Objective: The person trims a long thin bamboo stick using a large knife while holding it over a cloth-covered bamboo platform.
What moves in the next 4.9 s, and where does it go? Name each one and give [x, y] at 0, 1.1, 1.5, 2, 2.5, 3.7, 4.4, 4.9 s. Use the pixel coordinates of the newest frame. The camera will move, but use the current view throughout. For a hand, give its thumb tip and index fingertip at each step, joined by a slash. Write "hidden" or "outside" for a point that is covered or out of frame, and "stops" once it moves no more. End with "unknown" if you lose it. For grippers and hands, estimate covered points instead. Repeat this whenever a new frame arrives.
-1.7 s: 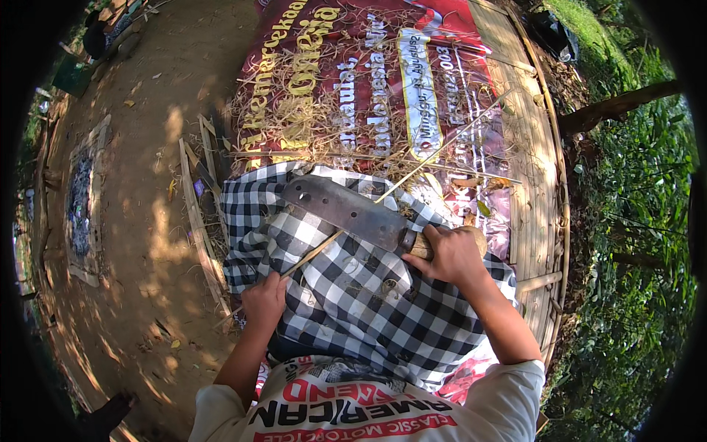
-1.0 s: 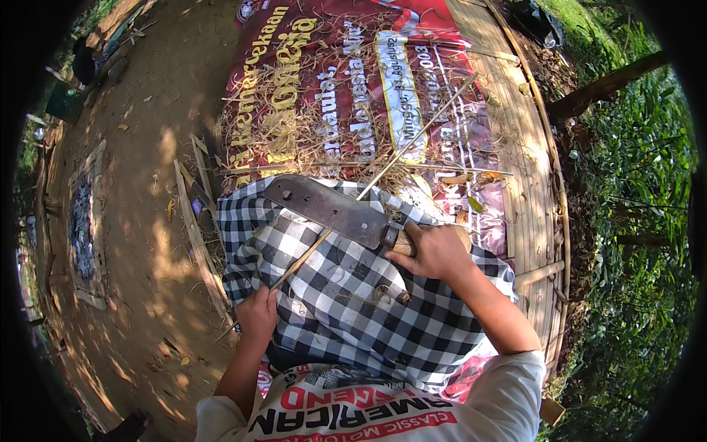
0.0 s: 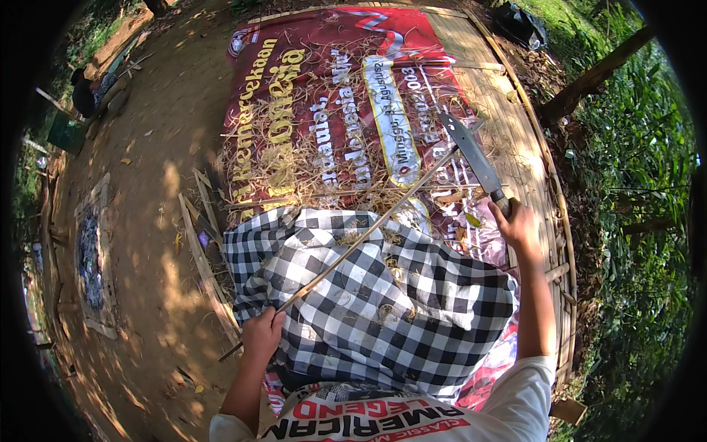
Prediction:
large knife with wooden handle: [478, 164] [442, 194] [424, 196] [322, 220] [320, 223] [328, 262] [434, 184] [310, 263]
long thin bamboo stick: [359, 241] [342, 269] [346, 253] [355, 241] [380, 228] [301, 278] [305, 274] [325, 247]
left hand: [283, 312]/[274, 320] [276, 339]/[268, 348] [277, 342]/[272, 349] [274, 347]/[269, 355] [313, 304]/[306, 299] [287, 302]/[281, 308] stops
right hand: [490, 202]/[508, 210] [457, 235]/[477, 238] [436, 260]/[450, 255] [336, 281]/[344, 270] [327, 297]/[333, 283] [361, 292]/[386, 277] [448, 228]/[467, 229] [344, 297]/[369, 278]

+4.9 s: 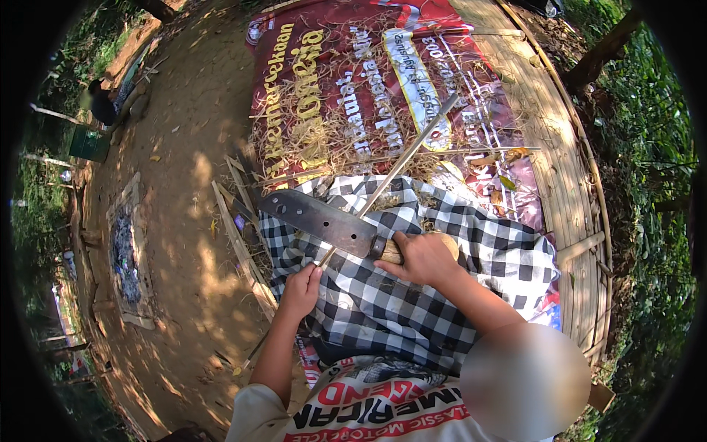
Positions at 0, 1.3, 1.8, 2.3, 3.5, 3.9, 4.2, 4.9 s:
large knife with wooden handle: [345, 232] [362, 227] [367, 225] [410, 182] [456, 130] [376, 198] [397, 183] [386, 176]
long thin bamboo stick: [360, 217] [345, 247] [345, 247] [355, 236] [356, 230] [353, 229] [357, 229] [359, 227]
left hand: [320, 269]/[317, 276] [319, 291]/[314, 304] [319, 288]/[314, 305] [321, 287]/[318, 305] [321, 285]/[315, 303] stops
right hand: [380, 264]/[405, 245] [398, 257]/[419, 237] [411, 244]/[428, 218] [447, 210]/[464, 187] [474, 182]/[491, 177] [413, 225]/[434, 206] [432, 206]/[454, 191] [420, 212]/[443, 196]

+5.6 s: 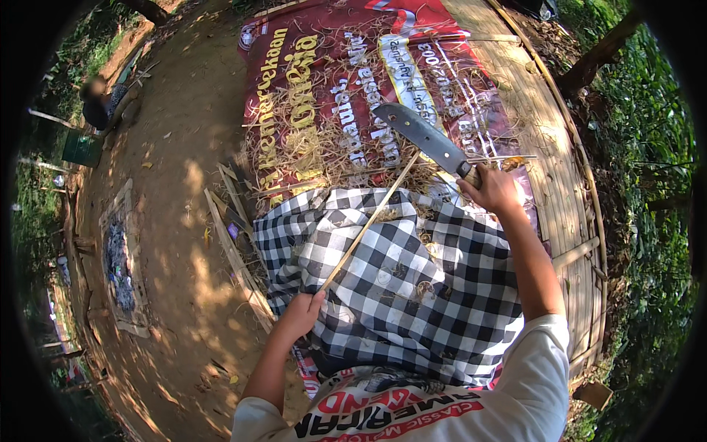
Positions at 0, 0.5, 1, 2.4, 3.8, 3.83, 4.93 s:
large knife with wooden handle: [439, 148] [481, 124] [507, 139] [394, 189] [413, 175] [406, 184] [407, 167]
long thin bamboo stick: [358, 239] [361, 228] [344, 236] [335, 261] [346, 251] stops
left hand: [322, 294]/[316, 311] [318, 294]/[310, 312] [315, 301]/[307, 314] [316, 305]/[310, 309] [318, 302]/[310, 307] [317, 302]/[310, 308] [316, 310]/[312, 316]
right hand: [455, 188]/[477, 180] [481, 168]/[492, 179] [493, 159]/[487, 175] [421, 220]/[445, 208] [438, 211]/[461, 197] [433, 218]/[456, 202] [438, 210]/[455, 196]

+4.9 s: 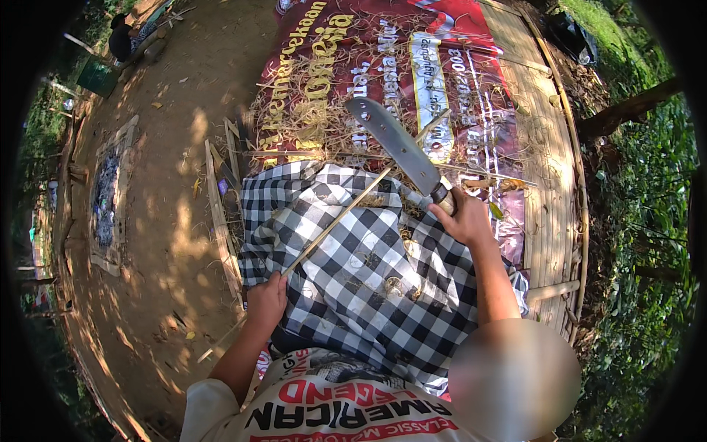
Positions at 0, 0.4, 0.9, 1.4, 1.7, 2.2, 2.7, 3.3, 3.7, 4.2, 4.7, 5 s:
large knife with wooden handle: [411, 159] [385, 185] [368, 198] [393, 183] [404, 169] [445, 148] [462, 136] [564, 161] [492, 135] [515, 149] [515, 160] [512, 162]
long thin bamboo stick: [329, 228] [326, 236] [329, 230] [332, 225] [339, 219] [335, 223] [326, 229] [333, 215] [343, 226] [344, 234] [348, 244] [349, 242]
right hand: [431, 209]/[451, 201] [416, 215]/[438, 201] [405, 224]/[429, 207] [426, 208]/[452, 199] [422, 211]/[447, 200] [454, 190]/[477, 186] [459, 187]/[480, 190] [540, 179]/[532, 189] [469, 169]/[465, 176] [482, 173]/[475, 166] stops

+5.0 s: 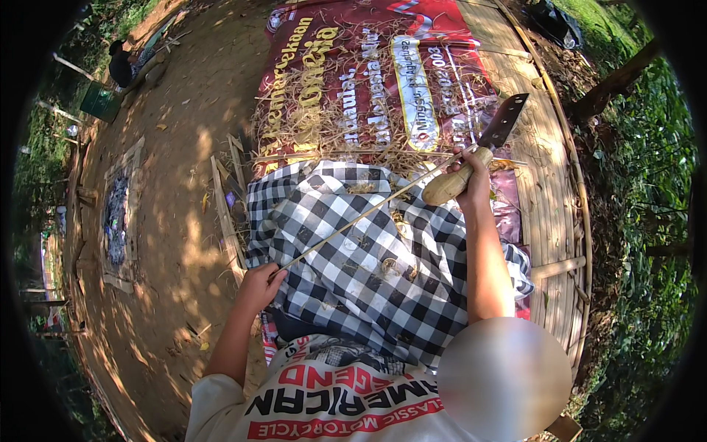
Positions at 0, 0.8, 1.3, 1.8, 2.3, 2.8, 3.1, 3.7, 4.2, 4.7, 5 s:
large knife with wooden handle: [490, 138] [460, 122] [341, 187] [434, 136] [422, 131] [340, 193] [378, 160] [382, 152] [406, 137] [362, 180] [356, 188]
long thin bamboo stick: [342, 229] [317, 222] [316, 224] [316, 229] [318, 223] [313, 226] [312, 231] [313, 225] [307, 227] [302, 225] [300, 229]
left hand: [285, 272]/[275, 277] [286, 261]/[284, 269] [288, 258]/[277, 277] [291, 260]/[285, 275] [295, 258]/[290, 271] [294, 257]/[288, 270] [296, 254]/[289, 267] [296, 251]/[288, 263] [294, 249]/[287, 260] [287, 246]/[282, 252] [287, 246]/[284, 252]
right hand: [463, 152]/[458, 151] [432, 172]/[435, 165] [370, 222]/[389, 208] [439, 176]/[460, 176] [420, 174]/[434, 178] [370, 221]/[391, 207] [401, 195]/[424, 189] [400, 193]/[422, 188] [418, 181]/[439, 176] [387, 211]/[409, 195] [384, 217]/[403, 196]

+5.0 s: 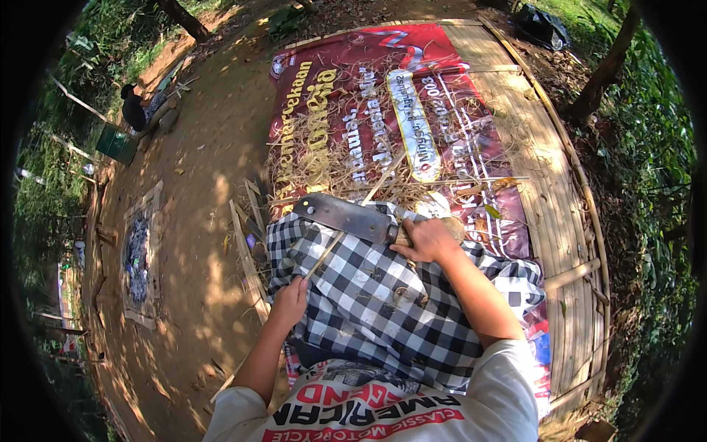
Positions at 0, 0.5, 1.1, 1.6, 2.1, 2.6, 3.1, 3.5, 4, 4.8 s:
large knife with wooden handle: [365, 223] [389, 189] [381, 202] [344, 260] [357, 254] [382, 237] [395, 203] [332, 247] [358, 233] [338, 242]
left hand: [305, 281]/[302, 287] [306, 281]/[305, 287] [315, 282]/[309, 286] [318, 279]/[315, 276] [322, 277]/[318, 278] [322, 278]/[317, 282] [319, 282]/[315, 287] [318, 283]/[315, 288] [317, 283]/[314, 289] [316, 287]/[314, 295]
right hand: [393, 248]/[410, 227] [410, 225]/[429, 214] [404, 235]/[422, 219] [379, 279]/[393, 257] [391, 272]/[400, 246] [417, 258]/[429, 233] [422, 242]/[439, 223] [364, 273]/[381, 253] [392, 250]/[408, 231] [374, 262]/[391, 244]

